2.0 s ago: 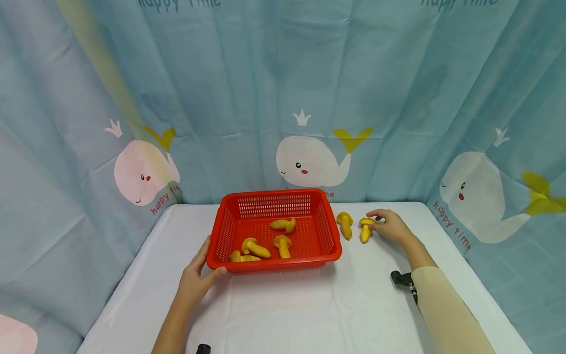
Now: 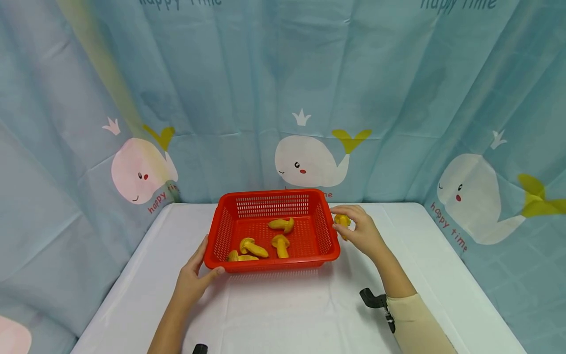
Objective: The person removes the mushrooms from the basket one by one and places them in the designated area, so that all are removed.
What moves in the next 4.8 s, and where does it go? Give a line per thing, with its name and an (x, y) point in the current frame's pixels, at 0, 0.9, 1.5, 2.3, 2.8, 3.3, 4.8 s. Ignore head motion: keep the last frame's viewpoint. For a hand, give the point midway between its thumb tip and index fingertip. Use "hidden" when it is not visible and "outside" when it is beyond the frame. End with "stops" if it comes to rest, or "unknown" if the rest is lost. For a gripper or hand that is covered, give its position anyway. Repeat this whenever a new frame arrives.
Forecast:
right hand: (328, 220) (282, 222) (262, 225) (240, 231) (229, 235) (223, 242) (226, 259)

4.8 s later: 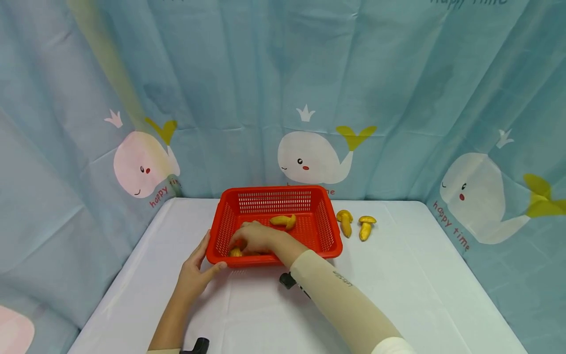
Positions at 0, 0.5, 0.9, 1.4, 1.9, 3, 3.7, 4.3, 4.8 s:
yellow toy mushroom: (240, 254) (239, 253) (238, 252) (238, 246) (241, 241) (260, 230) (276, 232) (293, 235) (309, 235)
right hand: (228, 255) (226, 257) (227, 253) (224, 241) (229, 234) (252, 219) (270, 221) (288, 224) (306, 225)

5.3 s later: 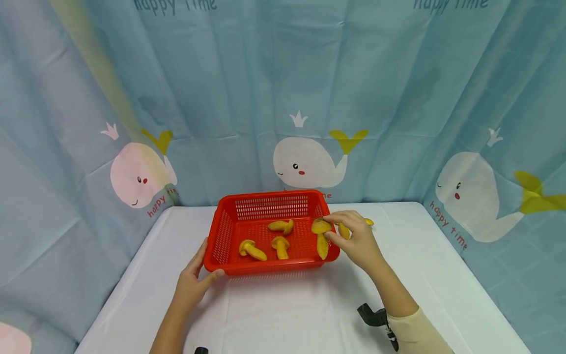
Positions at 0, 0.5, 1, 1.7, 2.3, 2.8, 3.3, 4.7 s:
yellow toy mushroom: (321, 237) (342, 234) (365, 229) (389, 224) (388, 227) stops
right hand: (320, 228) (343, 227) (363, 221) (387, 217) (388, 219) stops

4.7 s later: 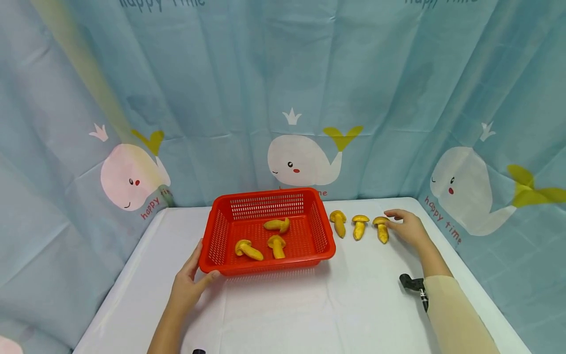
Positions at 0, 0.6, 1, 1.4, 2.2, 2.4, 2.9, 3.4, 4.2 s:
right hand: (382, 219) (380, 217) (374, 218) (367, 219) (342, 230) (334, 234) (316, 238) (292, 230) (258, 222)

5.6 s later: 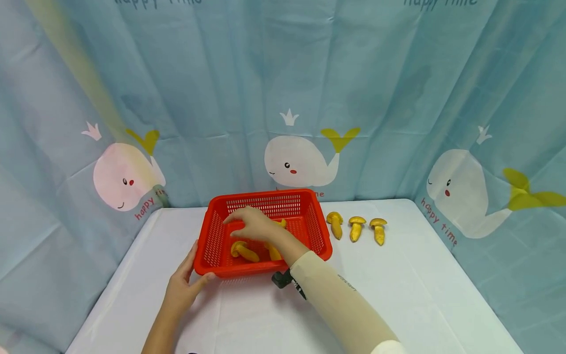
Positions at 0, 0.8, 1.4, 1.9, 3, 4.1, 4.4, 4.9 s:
yellow toy mushroom: (244, 252) (244, 252) (244, 251) (243, 253) (244, 237) (275, 241) (287, 243) (310, 247)
right hand: (220, 231) (223, 244) (226, 248) (228, 249) (232, 226) (267, 226) (281, 228) (303, 234)

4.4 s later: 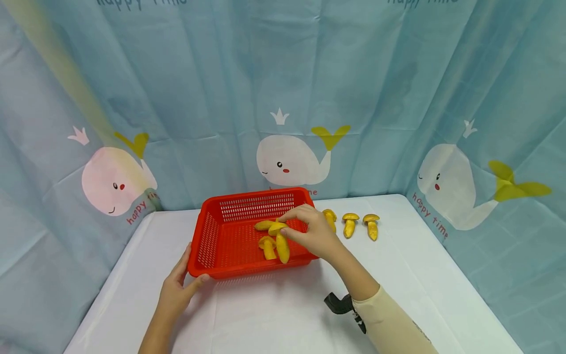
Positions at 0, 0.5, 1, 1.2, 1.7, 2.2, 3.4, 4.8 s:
yellow toy mushroom: (280, 241) (303, 244) (318, 247) (324, 248) (334, 245) stops
right hand: (274, 227) (297, 232) (315, 234) (320, 235) (330, 232) stops

